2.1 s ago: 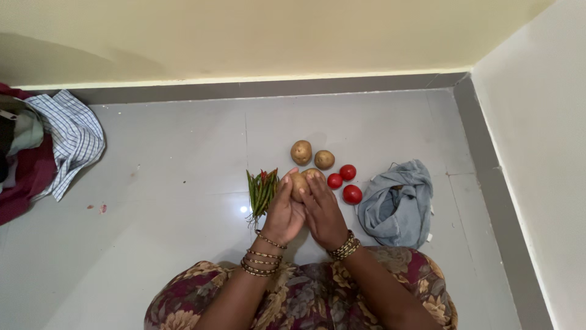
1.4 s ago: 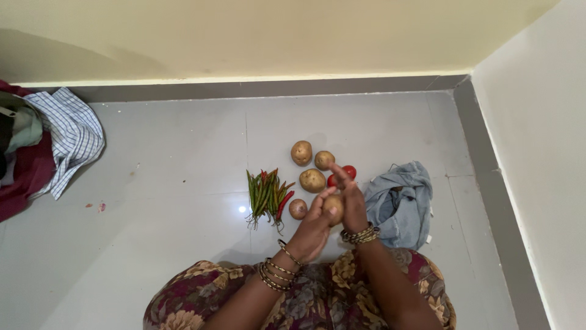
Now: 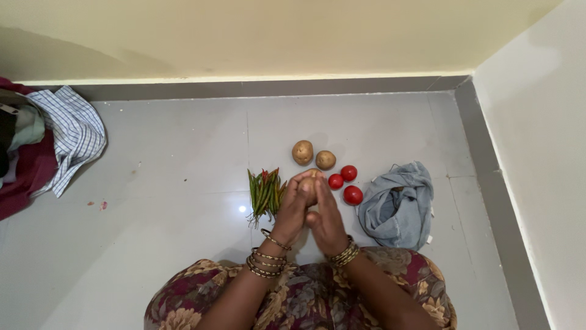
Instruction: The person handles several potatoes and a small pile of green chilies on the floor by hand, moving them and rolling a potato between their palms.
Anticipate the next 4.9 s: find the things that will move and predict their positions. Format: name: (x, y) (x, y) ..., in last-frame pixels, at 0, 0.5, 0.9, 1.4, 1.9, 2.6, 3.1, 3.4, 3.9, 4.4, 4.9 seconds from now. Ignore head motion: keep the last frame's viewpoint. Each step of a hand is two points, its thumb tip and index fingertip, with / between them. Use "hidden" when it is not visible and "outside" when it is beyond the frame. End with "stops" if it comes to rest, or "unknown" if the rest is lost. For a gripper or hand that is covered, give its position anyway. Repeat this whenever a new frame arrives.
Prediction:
light brown potato: (308, 191) (309, 194) (308, 196) (315, 197) (305, 189) (302, 197) (326, 210) (315, 197) (309, 199) (306, 195) (324, 206)
left hand: (306, 182)/(313, 175) (310, 188)/(303, 176) (309, 189)/(305, 183) (318, 196)/(312, 188) (296, 179)/(301, 173) (298, 183)/(309, 178) (320, 198)/(335, 191) (323, 200)/(321, 182) (306, 188)/(319, 184) (302, 186)/(311, 174) (316, 192)/(329, 189)
right hand: (312, 215)/(318, 178) (320, 198)/(317, 180) (321, 197)/(316, 183) (329, 194)/(317, 175) (308, 217)/(314, 177) (305, 224)/(304, 186) (333, 192)/(338, 165) (320, 199)/(318, 176) (312, 218)/(315, 178) (304, 225)/(308, 186) (331, 187)/(331, 166)

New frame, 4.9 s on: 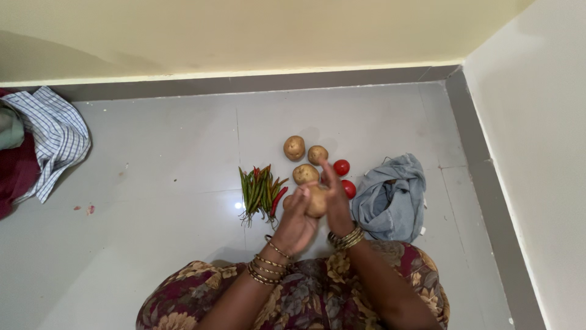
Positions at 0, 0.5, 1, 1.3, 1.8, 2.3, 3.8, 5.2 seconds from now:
light brown potato: (316, 201) (298, 187) (309, 197) (311, 199) (299, 185) (306, 194) hidden (321, 186)
left hand: (307, 187)/(320, 183) (289, 180)/(299, 168) (309, 190)/(317, 182) (314, 192)/(319, 183) (280, 176)/(304, 169) (294, 186)/(306, 181) (289, 130)/(305, 131) (322, 176)/(330, 168)
right hand: (322, 181)/(322, 160) (298, 221)/(300, 178) (313, 193)/(316, 166) (320, 199)/(311, 167) (289, 229)/(290, 188) (317, 197)/(305, 172) (297, 155)/(295, 134) (330, 170)/(323, 145)

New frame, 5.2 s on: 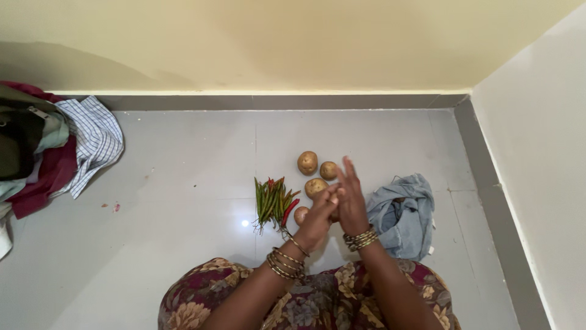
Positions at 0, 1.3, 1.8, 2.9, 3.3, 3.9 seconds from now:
light brown potato: (333, 204) (330, 200) (307, 179) (344, 201) (319, 183) (337, 205)
left hand: (334, 194)/(342, 187) (342, 201)/(323, 170) (298, 173)/(309, 167) (348, 197)/(350, 184) (309, 178)/(318, 167) (314, 187)/(332, 193)
right hand: (343, 189)/(337, 165) (339, 190)/(325, 184) (305, 227)/(308, 186) (360, 184)/(353, 160) (323, 204)/(332, 174) (358, 190)/(331, 181)

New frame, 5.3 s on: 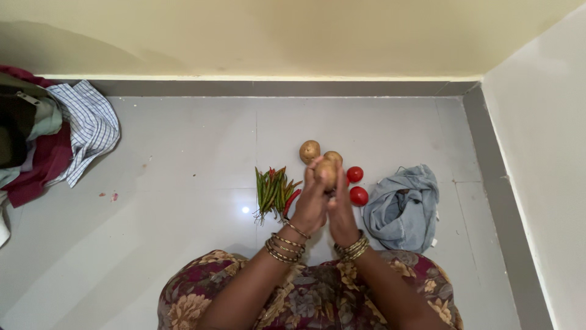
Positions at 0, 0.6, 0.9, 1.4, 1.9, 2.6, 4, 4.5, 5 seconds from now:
light brown potato: (326, 174) (352, 196) (328, 176) (342, 184) (337, 181) (340, 184) (346, 190) (336, 178) (335, 181)
left hand: (320, 169)/(326, 156) (353, 197)/(356, 181) (321, 169)/(329, 158) (342, 179)/(346, 165) (332, 172)/(334, 160) (320, 175)/(344, 173) (340, 183)/(342, 171) (328, 172)/(344, 161) (326, 176)/(336, 162)
right hand: (338, 199)/(336, 161) (372, 172)/(344, 161) (338, 196)/(339, 158) (353, 182)/(342, 159) (346, 181)/(345, 158) (352, 184)/(348, 162) (356, 186)/(349, 159) (334, 206)/(340, 167) (334, 195)/(346, 168)

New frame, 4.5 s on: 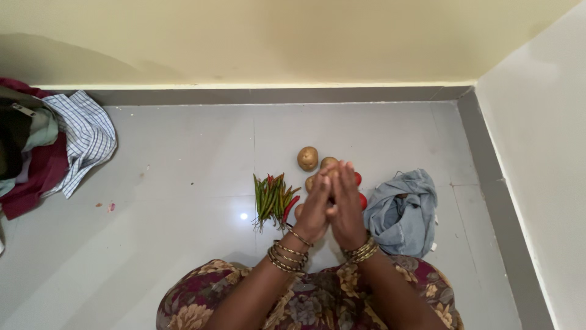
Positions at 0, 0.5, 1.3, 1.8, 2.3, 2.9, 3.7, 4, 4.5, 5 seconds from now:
light brown potato: (332, 181) (332, 183) (322, 176) (345, 196) (315, 171) (353, 199) (326, 185) (334, 189) (324, 179) (332, 190)
left hand: (324, 175)/(340, 164) (323, 179)/(333, 164) (316, 173)/(320, 161) (346, 194)/(350, 177) (309, 169)/(311, 156) (354, 204)/(355, 179) (330, 184)/(327, 165) (338, 190)/(336, 172) (323, 181)/(322, 165) (335, 191)/(334, 178)
right hand: (331, 208)/(336, 169) (331, 197)/(342, 170) (330, 200)/(335, 167) (360, 187)/(341, 166) (321, 207)/(331, 172) (370, 183)/(351, 160) (327, 209)/(331, 170) (341, 202)/(339, 162) (325, 213)/(330, 171) (344, 187)/(328, 170)

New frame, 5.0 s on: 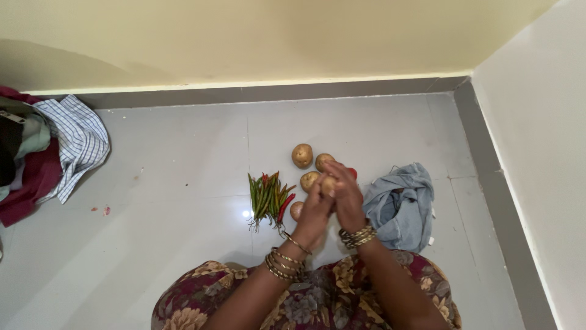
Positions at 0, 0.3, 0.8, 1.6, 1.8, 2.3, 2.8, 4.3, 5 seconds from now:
light brown potato: (330, 187) (323, 186) (314, 185) (326, 193) (318, 188) (310, 190) (323, 188) (337, 194) (314, 183)
left hand: (332, 188)/(331, 174) (301, 172)/(306, 164) (306, 180)/(312, 173) (318, 183)/(329, 180) (315, 178)/(321, 173) (297, 174)/(321, 172) (316, 178)/(321, 169) (344, 198)/(339, 176) (314, 178)/(315, 165)
right hand: (341, 183)/(325, 167) (303, 202)/(304, 174) (326, 178)/(316, 166) (343, 177)/(332, 160) (324, 182)/(324, 161) (309, 205)/(310, 173) (329, 188)/(323, 168) (347, 168)/(326, 165) (329, 195)/(321, 169)

